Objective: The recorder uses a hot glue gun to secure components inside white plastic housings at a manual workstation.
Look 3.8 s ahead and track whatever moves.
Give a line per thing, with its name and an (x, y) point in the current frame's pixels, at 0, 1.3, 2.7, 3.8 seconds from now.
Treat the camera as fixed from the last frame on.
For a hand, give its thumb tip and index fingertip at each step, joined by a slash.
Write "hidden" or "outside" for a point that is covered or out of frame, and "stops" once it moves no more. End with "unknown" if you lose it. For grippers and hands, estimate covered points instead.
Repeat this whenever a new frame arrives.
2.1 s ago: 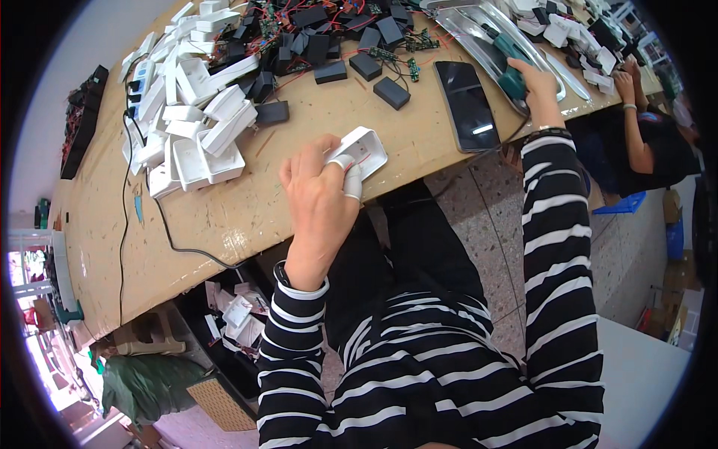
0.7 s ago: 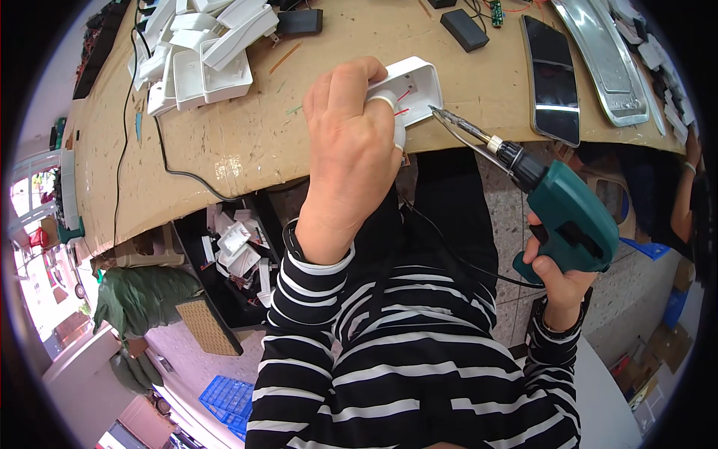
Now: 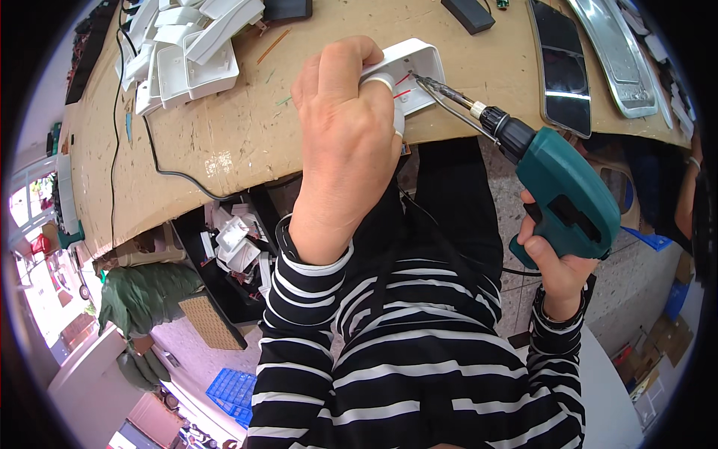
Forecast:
green soldering gun: (563, 189) (560, 183) (560, 184) (595, 196)
left hand: (376, 97)/(374, 88) (375, 103)/(374, 103) (376, 96)/(376, 89) (376, 96)/(376, 89)
right hand: (527, 243)/(557, 174) (524, 235)/(550, 176) (519, 239)/(549, 176) (555, 251)/(586, 175)

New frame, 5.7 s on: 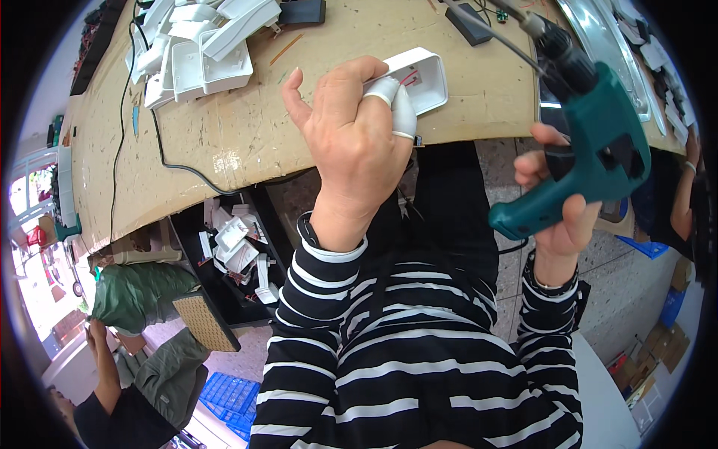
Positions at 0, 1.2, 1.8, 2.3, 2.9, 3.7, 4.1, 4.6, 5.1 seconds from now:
green soldering gun: (604, 137) (556, 193) (548, 186) (547, 185) (547, 185) (548, 191) (573, 211) (586, 215) (608, 225)
white plastic housing: (406, 85) (406, 83) (406, 84) (407, 83) (406, 83) (406, 82) (406, 83) (408, 80) (347, 175)
small circuit board with red wires: (407, 81) (406, 79) (406, 79) (406, 80) (406, 79) (406, 79) (406, 78) (409, 74) (322, 191)
left hand: (391, 97)/(385, 100) (392, 101)/(387, 96) (389, 94)/(389, 84) (390, 92)/(387, 86) unknown
right hand: (581, 199)/(557, 112) (516, 242)/(546, 174) (507, 235)/(531, 179) (507, 231)/(526, 183) (504, 237)/(533, 173) (506, 242)/(534, 181) (529, 262)/(565, 187) (543, 266)/(577, 190) (572, 268)/(581, 196)

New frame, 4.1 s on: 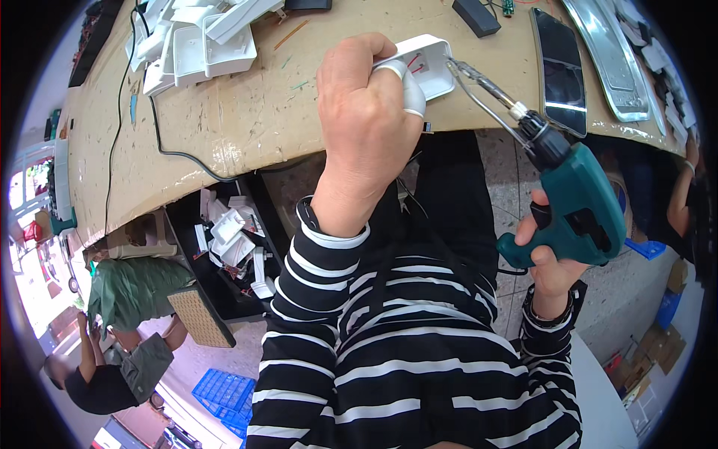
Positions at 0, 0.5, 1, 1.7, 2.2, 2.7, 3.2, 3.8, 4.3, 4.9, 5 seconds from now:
green soldering gun: (579, 202) (591, 205) (613, 216) (611, 213) (612, 195) (616, 186) (612, 186) (619, 189) stops
white plastic housing: (413, 71) (415, 68) (354, 158) (220, 232) (220, 232) (220, 232) (220, 232) hidden hidden hidden hidden
small circuit board with red wires: (414, 65) (417, 61) (328, 172) hidden hidden hidden hidden hidden hidden hidden hidden
white plastic housing: (188, 54) (188, 54) (188, 54) (188, 54) (179, 69) (352, 43) (384, 49) stops
black box component with red wires: (309, 3) (309, 3) (309, 3) (309, 3) (309, 3) (309, 3) (309, 3) (239, 64) (194, 122) (175, 125) (185, 127)
left hand: (395, 91)/(393, 84) (396, 74)/(397, 68) (325, 183)/(303, 175) (200, 228)/(201, 212) (174, 109)/(175, 101) (410, 69)/(391, 52) (431, 101)/(422, 78) outside (182, 87)/(192, 63) (246, 107)/(248, 80) (260, 87)/(260, 74)
right hand: (536, 252)/(570, 178) (550, 256)/(582, 182) (578, 259)/(585, 189) (574, 265)/(596, 189) (578, 248)/(591, 175) (580, 238)/(595, 162) (580, 240)/(592, 166) (591, 236)/(601, 170) (587, 244)/(598, 167) (577, 258)/(588, 169) (578, 261)/(589, 170)

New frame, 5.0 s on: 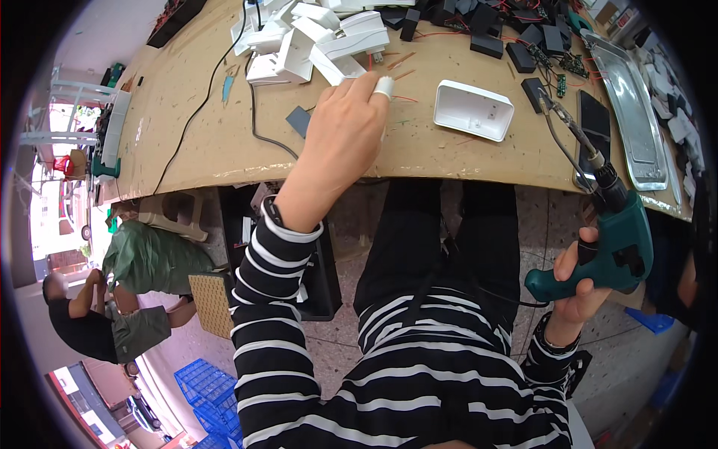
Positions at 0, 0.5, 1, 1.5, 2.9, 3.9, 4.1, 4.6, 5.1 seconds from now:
green soldering gun: (619, 239) (609, 210) (577, 152) (574, 141) (575, 146) (557, 134) (576, 145) (592, 277) (573, 256)
black box component with red wires: (300, 121) (303, 121) (308, 120) (370, 128) (383, 131) stops
left hand: (372, 112)/(375, 102) (382, 105)/(385, 95) (393, 116)/(401, 106) (467, 163)/(472, 148) (474, 171)/(483, 160) (475, 163)/(479, 151) (473, 157)/(477, 141) (470, 130)/(462, 134) (473, 124)/(466, 122)
right hand: (587, 288)/(602, 223) (586, 268)/(584, 200) (570, 195)/(563, 139) (542, 173)/(554, 131) (520, 171)/(557, 140) (537, 152)/(539, 122) (553, 172)/(558, 136) (541, 299)/(576, 253) (524, 292)/(556, 240)

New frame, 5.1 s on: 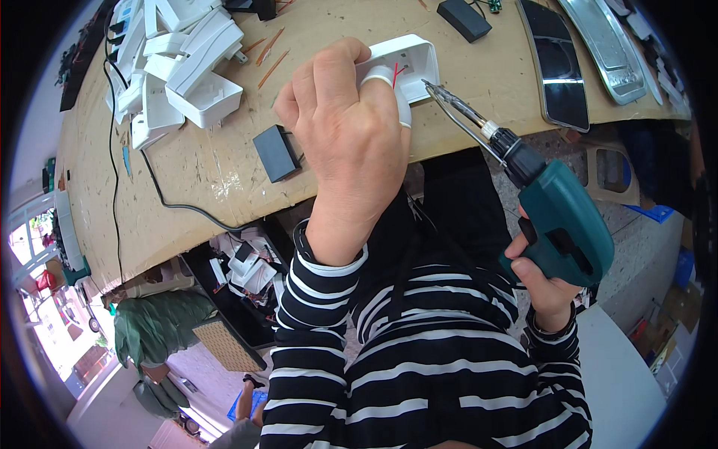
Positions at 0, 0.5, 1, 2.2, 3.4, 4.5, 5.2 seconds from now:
green soldering gun: (564, 219) (550, 197) (547, 189) (542, 188) (542, 189) (576, 214) (577, 217)
right hand: (512, 272)/(538, 203) (502, 253)/(527, 189) (497, 245)/(523, 182) (496, 244)/(510, 203) (496, 248)/(521, 187) (516, 267)/(557, 194) (519, 265)/(557, 197)

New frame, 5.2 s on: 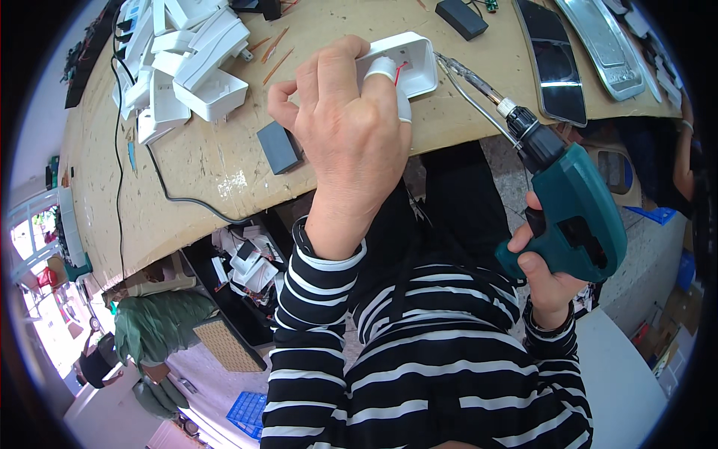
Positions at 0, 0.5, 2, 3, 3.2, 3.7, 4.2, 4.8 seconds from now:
green soldering gun: (576, 208) (565, 205) (540, 173) (530, 178) (533, 180) (529, 179) (535, 186) (557, 204)
right hand: (519, 257)/(555, 189) (508, 262)/(541, 191) (492, 227)/(510, 180) (482, 228)/(504, 171) (485, 230)/(508, 171) (481, 231)/(505, 170) (486, 237)/(509, 177) (494, 254)/(523, 191)

